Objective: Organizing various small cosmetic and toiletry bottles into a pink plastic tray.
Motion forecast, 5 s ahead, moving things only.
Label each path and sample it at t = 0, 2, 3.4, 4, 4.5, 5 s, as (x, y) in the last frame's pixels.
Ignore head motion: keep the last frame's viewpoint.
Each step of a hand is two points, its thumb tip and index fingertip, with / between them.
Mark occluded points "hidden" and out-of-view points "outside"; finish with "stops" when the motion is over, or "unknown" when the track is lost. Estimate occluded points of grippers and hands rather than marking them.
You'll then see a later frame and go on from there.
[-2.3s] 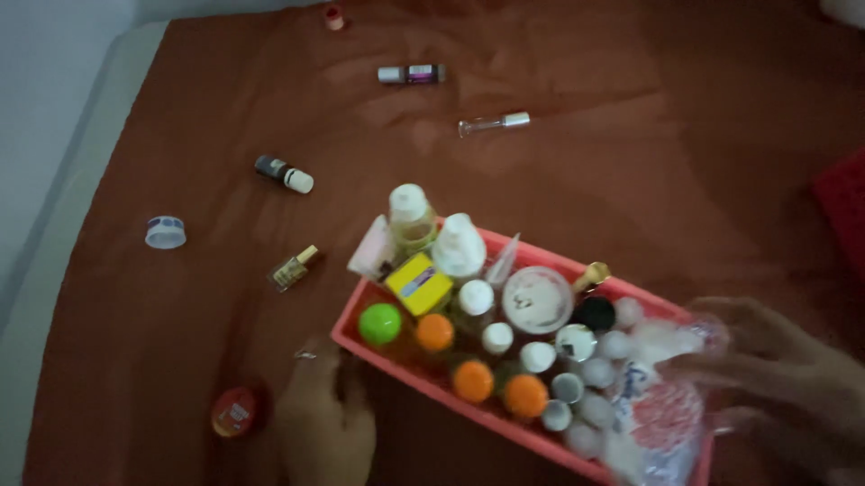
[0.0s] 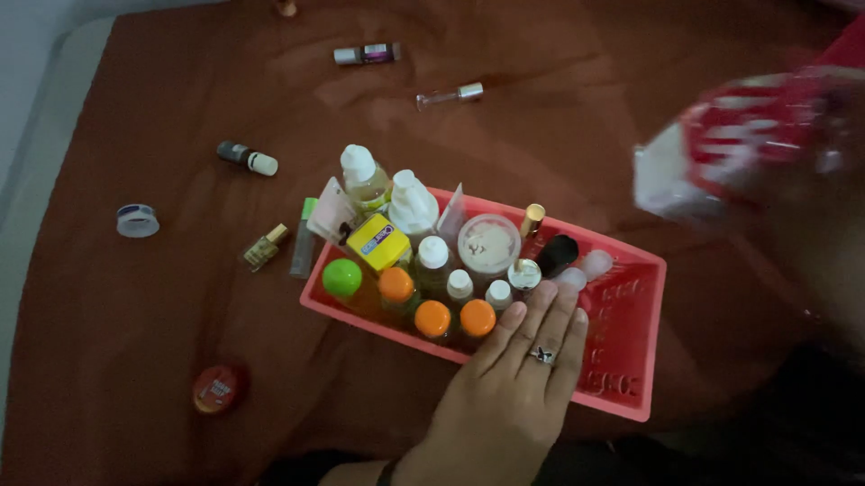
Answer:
slim bottle with green cap: (304, 236) (304, 236) (304, 236) (304, 236) (304, 236) (254, 232)
small bottle with blue-jeweled gold cap: hidden hidden (633, 337) (602, 375) (586, 391) (586, 391)

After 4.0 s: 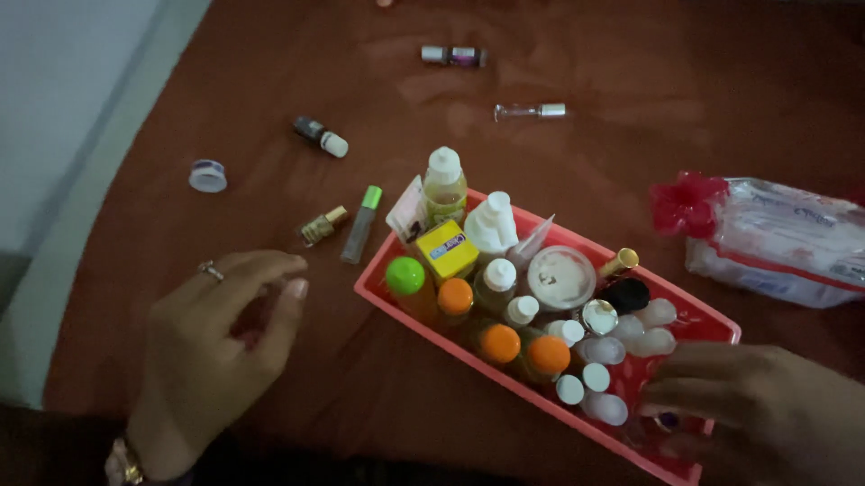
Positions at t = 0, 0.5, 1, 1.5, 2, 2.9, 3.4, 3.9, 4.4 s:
slim bottle with green cap: (361, 225) (361, 225) (345, 205) hidden hidden hidden hidden (667, 385) (667, 385)
clear vial with silver cap: (530, 111) (530, 111) (530, 111) (530, 111) (530, 111) (534, 105) (600, 108) (720, 377) hidden
small bottle with blue-jeweled gold cap: (666, 420) (646, 433) stops
left hand: (291, 276)/(290, 259) (358, 207)/(366, 182) (360, 192)/(357, 168) (671, 410)/(702, 362) (646, 435)/(647, 411) (623, 444)/(598, 411) (647, 442)/(626, 403) (630, 436)/(672, 399) (587, 395)/(617, 373)
right hand: (668, 442)/(638, 402) (687, 452)/(654, 427) (743, 438)/(685, 408) (861, 265)/(812, 261) outside/(834, 261) (565, 122)/(554, 106) (609, 91)/(644, 89) outside/(846, 379) (679, 446)/(639, 357)

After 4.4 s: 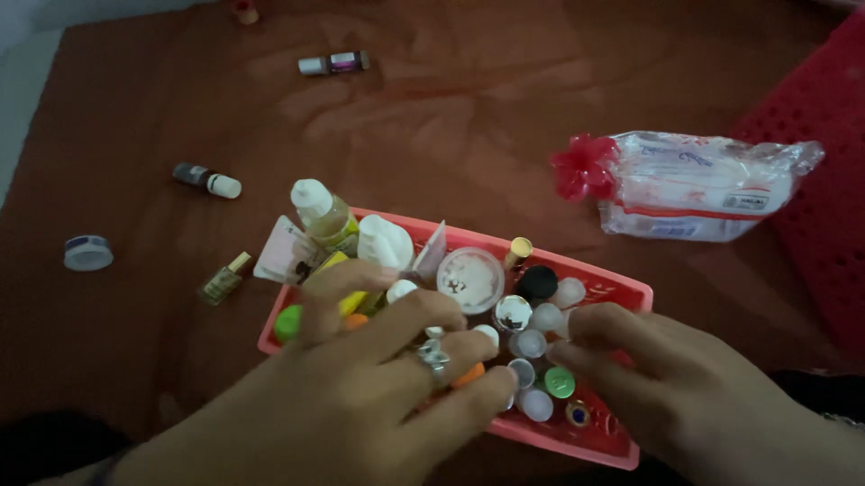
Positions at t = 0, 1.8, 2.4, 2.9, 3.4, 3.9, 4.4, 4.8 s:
dark roll-on bottle with purple label: (334, 63) (380, 0) (692, 290) (749, 270) (836, 156) (750, 263) (575, 405) hidden
green roll-on bottle with frosted cap: (535, 404) (535, 404) (535, 404) (535, 404) (535, 404) (535, 404) (535, 404) (555, 394)
left hand: (468, 417)/(495, 385) outside (610, 409)/(589, 360) (618, 417)/(587, 396) (600, 313)/(606, 290) (603, 317)/(612, 268) (509, 381)/(514, 330) (536, 430)/(507, 400)
right hand: (603, 417)/(549, 341) (681, 276)/(680, 203) (694, 321)/(673, 235) (753, 305)/(739, 241) (851, 167)/(848, 94) (753, 288)/(736, 223) (609, 433)/(555, 381) (614, 417)/(551, 358)

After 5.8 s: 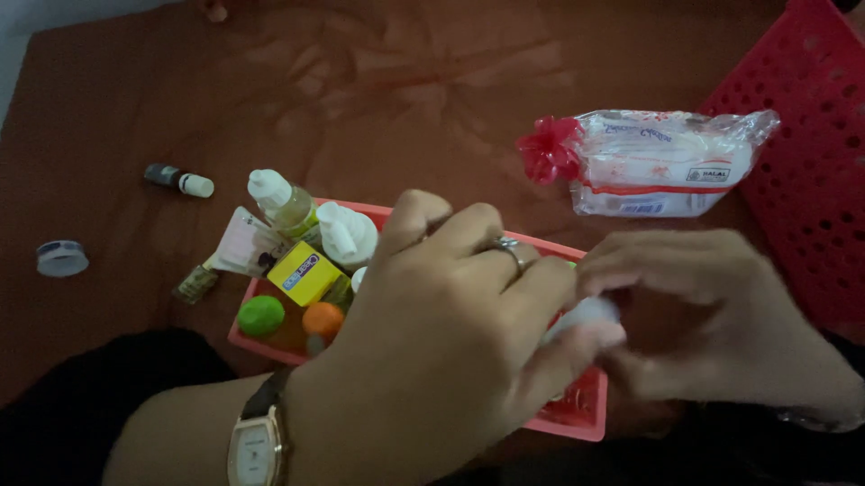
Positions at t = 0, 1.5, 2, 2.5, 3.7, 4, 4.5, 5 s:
green roll-on bottle with frosted cap: (578, 325) (640, 275) (623, 286) hidden (536, 323) stops
left hand: (602, 356)/(558, 316) (502, 396)/(497, 386) (496, 381)/(491, 372) (488, 383)/(489, 369) (531, 454)/(536, 382) (524, 453)/(534, 387) (552, 476)/(544, 389) (523, 427)/(535, 390)
right hand: (607, 362)/(582, 294) (660, 279)/(655, 233) (642, 299)/(633, 249) (558, 355)/(539, 307) (561, 365)/(532, 326) (584, 366)/(551, 310) (571, 305)/(549, 266) (568, 302)/(535, 262)

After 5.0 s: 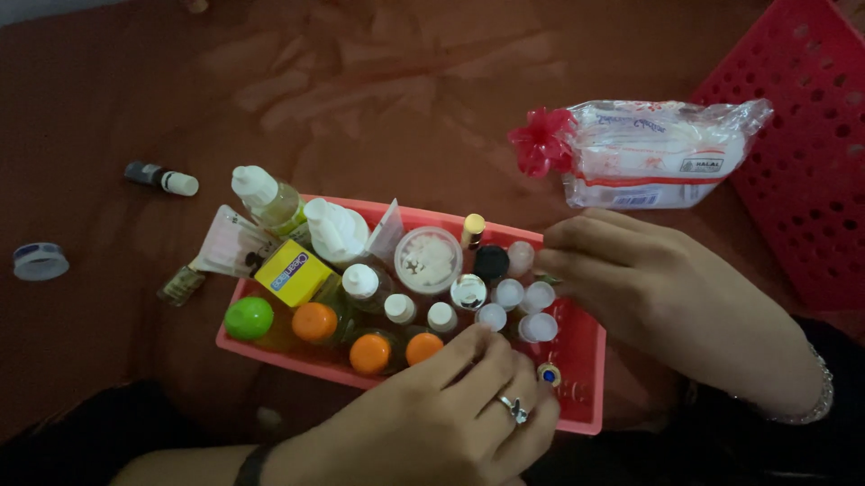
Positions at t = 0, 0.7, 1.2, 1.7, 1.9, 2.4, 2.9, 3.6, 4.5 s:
dark roll-on bottle with purple label: (541, 398) (541, 398) (541, 398) (514, 394) (493, 385) (490, 380) (490, 380) (516, 386) (506, 319)
purple bottle with shiny silver cap: hidden (465, 383) (465, 383) (465, 383) (465, 383) (465, 383) (465, 383) (465, 383) (446, 380)
left hand: (519, 430)/(530, 392) (413, 443)/(434, 404) unknown
right hand: (562, 301)/(528, 261) (541, 370)/(508, 310) (597, 424)/(554, 373) (527, 426)/(497, 379) (532, 423)/(489, 381) (547, 419)/(499, 364) (534, 395)/(493, 359) (559, 404)/(507, 365) (559, 338)/(525, 284)

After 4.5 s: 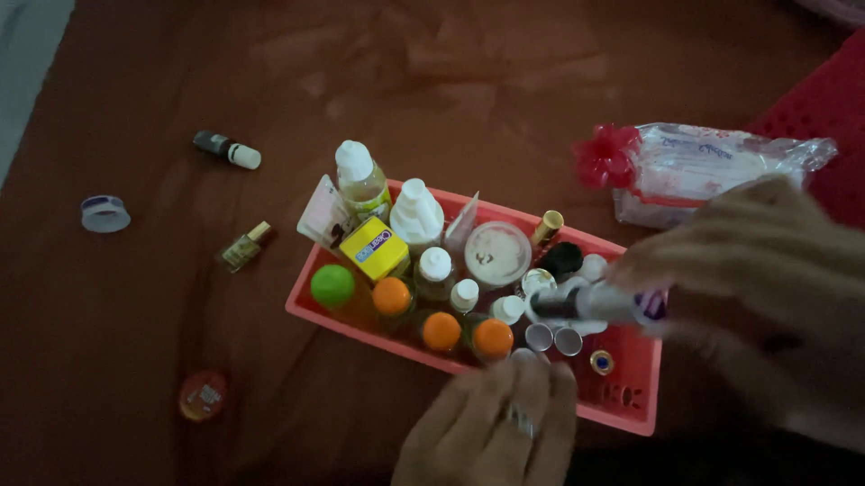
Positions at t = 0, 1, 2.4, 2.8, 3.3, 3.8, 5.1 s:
dark roll-on bottle with purple label: (599, 304) (670, 279) (545, 358) (530, 359) (533, 363) (531, 366) (533, 371)
purple bottle with shiny silver cap: (524, 358) hidden (582, 397) (582, 397) (582, 397) (573, 394) (589, 397)
left hand: (563, 403)/(563, 377) (566, 380)/(548, 391) (547, 447)/(532, 393) (540, 428)/(531, 380) (527, 415)/(528, 370) (549, 395)/(527, 351) (543, 391)/(515, 353)
right hand: (655, 325)/(628, 270) (714, 306)/(709, 228) (571, 383)/(533, 336) (657, 402)/(612, 345) (632, 420)/(669, 403) (593, 412)/(598, 379) (617, 448)/(560, 396)

